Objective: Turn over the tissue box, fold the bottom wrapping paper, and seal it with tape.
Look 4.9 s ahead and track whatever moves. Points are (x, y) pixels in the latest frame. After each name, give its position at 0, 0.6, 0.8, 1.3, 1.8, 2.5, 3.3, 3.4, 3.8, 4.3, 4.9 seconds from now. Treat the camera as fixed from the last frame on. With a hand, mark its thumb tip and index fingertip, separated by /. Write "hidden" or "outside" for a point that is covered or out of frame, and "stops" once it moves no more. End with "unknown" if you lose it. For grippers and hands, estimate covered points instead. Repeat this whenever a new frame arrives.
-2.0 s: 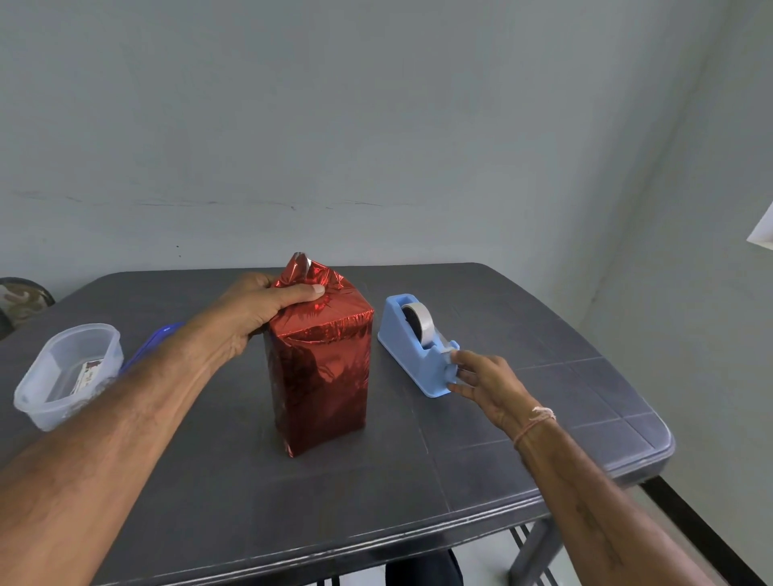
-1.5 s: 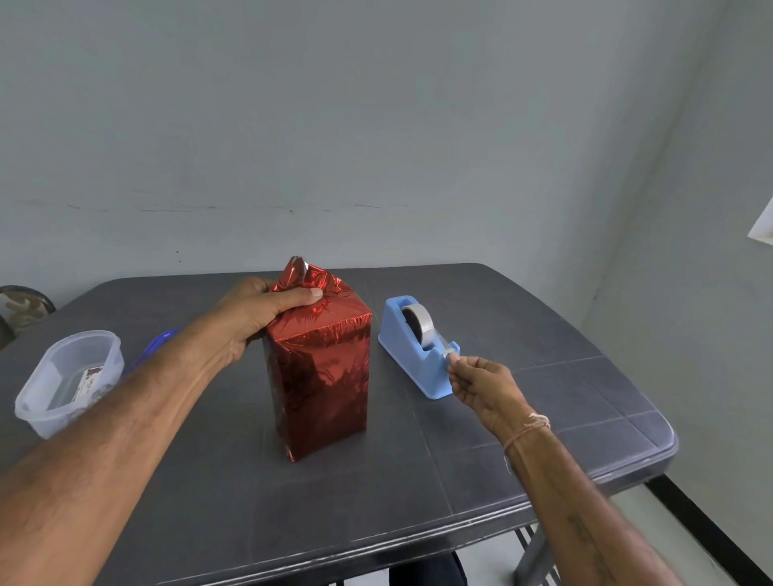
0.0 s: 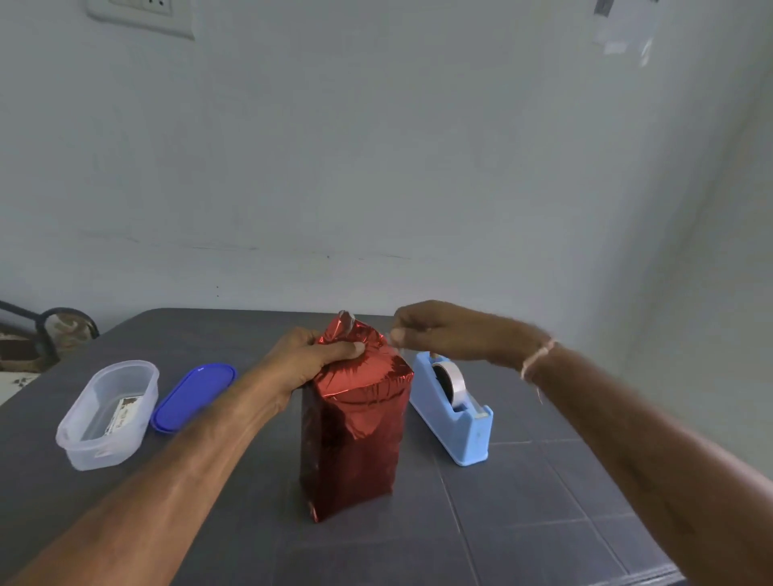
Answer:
strip of clear tape: (391, 340) (376, 353) (375, 358) (374, 358) (374, 359) hidden hidden hidden hidden hidden hidden
strip of clear tape: hidden hidden hidden hidden hidden hidden (485, 414) (486, 417) (482, 439) (484, 421) (336, 360)
left hand: (365, 350)/(356, 355) (364, 349)/(358, 354) (365, 349)/(357, 355) (364, 349)/(357, 356) (363, 348)/(352, 357) (362, 349)/(351, 354) (361, 350)/(349, 356) (362, 350)/(349, 354) (360, 349)/(346, 351) (362, 349)/(349, 354) (354, 349)/(339, 360)
right hand: (389, 335)/(410, 349) (368, 356)/(377, 350) (368, 360)/(381, 346) (368, 355)/(408, 355) (428, 349)/(431, 348) (478, 399)/(479, 407) (488, 417)/(485, 432) (488, 420)/(482, 433) (480, 443)/(487, 455) (485, 418)/(479, 431) (335, 345)/(346, 363)

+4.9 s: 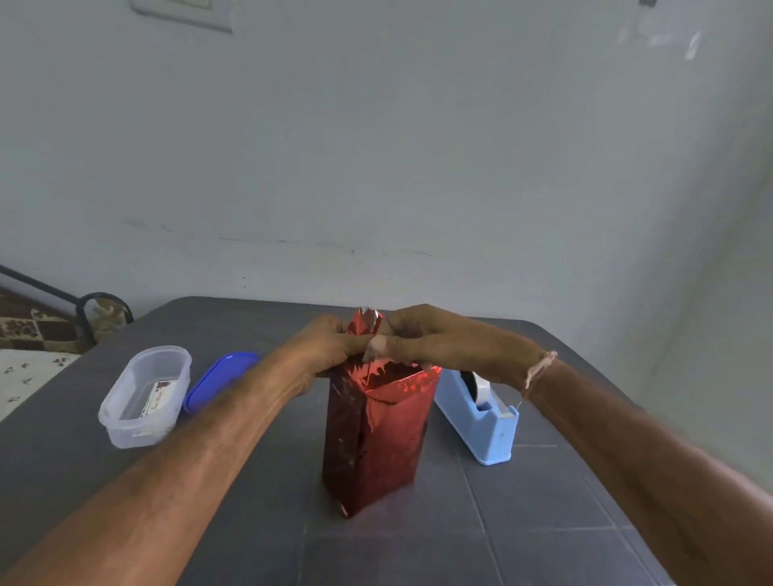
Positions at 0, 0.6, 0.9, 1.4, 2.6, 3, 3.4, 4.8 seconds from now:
strip of clear tape: (371, 354) (368, 360) (367, 365) (370, 368) (387, 354) (378, 358) (379, 365) (374, 366)
right hand: (371, 339)/(380, 357) (363, 352)/(381, 364) (363, 366)/(387, 364) (365, 368)/(398, 369) (383, 352)/(398, 352) (384, 360)/(374, 353) (391, 368)/(380, 359) (382, 357)/(375, 356)

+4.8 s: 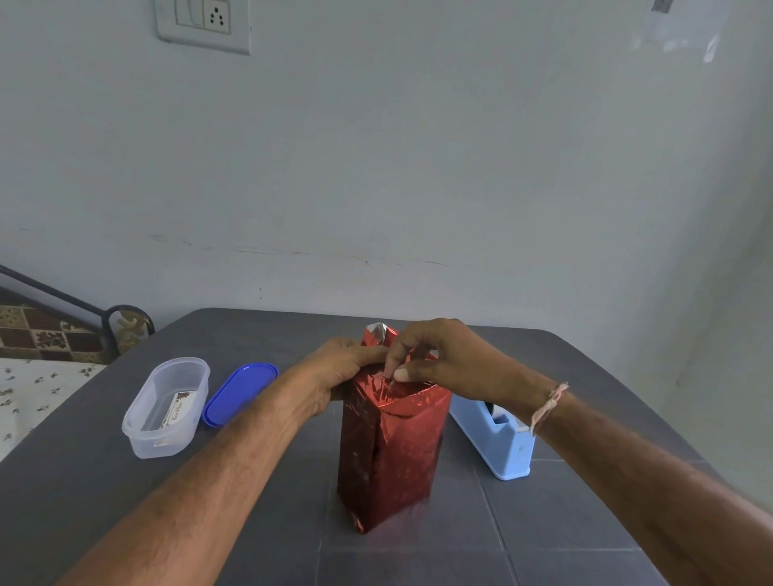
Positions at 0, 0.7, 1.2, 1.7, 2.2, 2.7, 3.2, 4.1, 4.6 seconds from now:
tissue box wrapped in red foil: (390, 437) (389, 436) (391, 436) (402, 438) stops
left hand: (397, 351)/(389, 368) (399, 355)/(392, 367) (402, 357)/(393, 369) (416, 358)/(407, 361) (407, 311)/(404, 316) (389, 316)/(399, 313) (398, 302)/(394, 307) (389, 356)/(384, 348) (384, 354)/(384, 346)
right hand: (396, 370)/(390, 369) (413, 365)/(393, 371) (428, 367)/(399, 374) (418, 360)/(414, 353) (421, 356)/(420, 348) (422, 356)/(422, 349) (422, 355)/(422, 351) (423, 349)/(428, 352) (424, 343)/(431, 345)

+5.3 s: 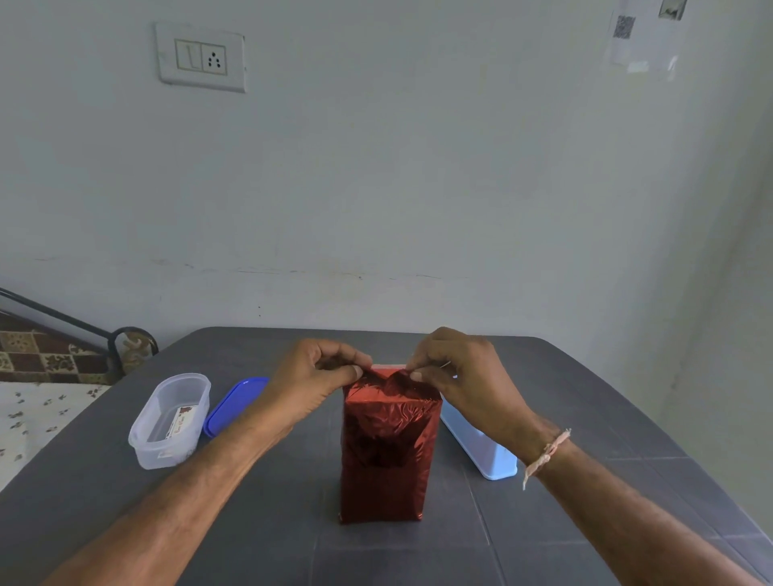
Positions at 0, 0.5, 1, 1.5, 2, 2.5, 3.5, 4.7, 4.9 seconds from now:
left hand: (357, 373)/(368, 362) (359, 372)/(371, 370) (354, 380)/(374, 376) (356, 381)/(377, 387) (353, 381)/(376, 388) (384, 360)/(386, 362) (392, 379)/(408, 357) stops
right hand: (415, 374)/(410, 373) (415, 377)/(411, 380) (418, 377)/(412, 381) (421, 375)/(411, 384) (413, 396)/(403, 387) (409, 380)/(405, 383) (425, 386)/(396, 380) (423, 405)/(400, 381) (417, 407)/(401, 383)

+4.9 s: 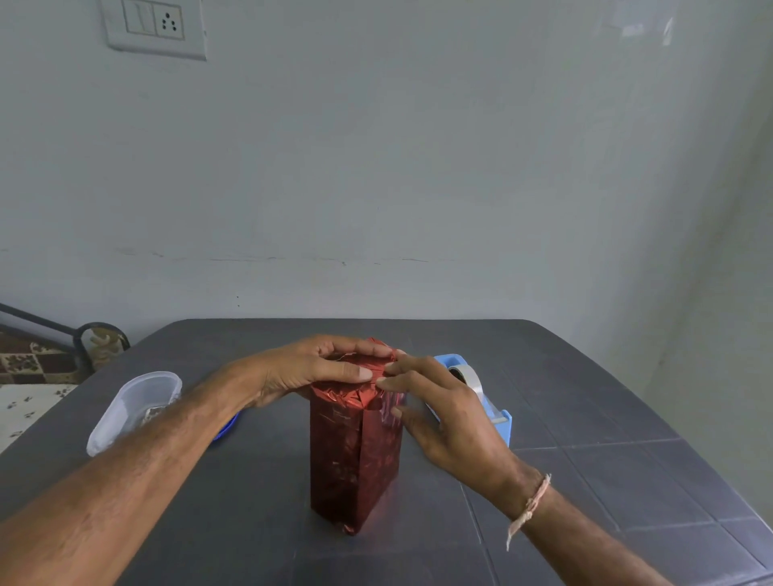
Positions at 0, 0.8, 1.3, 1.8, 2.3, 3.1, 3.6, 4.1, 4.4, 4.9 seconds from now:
light blue tape dispenser: (472, 398) (472, 398) (472, 398) (472, 398) (456, 420) stops
strip of clear tape: hidden hidden hidden hidden (492, 403) (499, 417) (504, 419) (502, 421) (505, 426) (504, 429)
right hand: (401, 405)/(383, 380) (489, 384)/(489, 390) (489, 409)/(496, 414) (500, 405)/(494, 410) (495, 406)/(493, 417) (503, 420)/(499, 426) (502, 424)/(498, 430) (500, 424)/(494, 434) stops

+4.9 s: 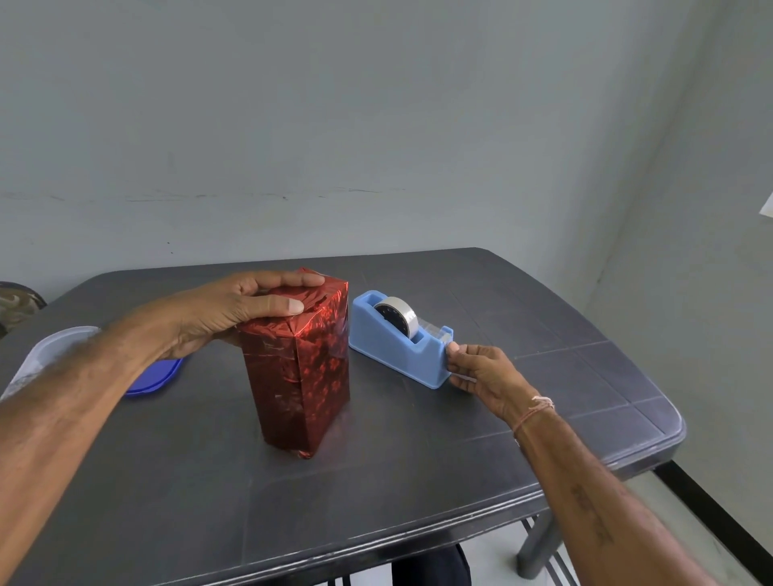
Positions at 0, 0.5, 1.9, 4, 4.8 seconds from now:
tissue box wrapped in red foil: (297, 364) (296, 366) (278, 381) stops
strip of clear tape: (452, 348) (454, 352) (315, 302) hidden hidden
right hand: (445, 348)/(443, 358) (448, 351)/(442, 361) (309, 297)/(335, 300) unknown

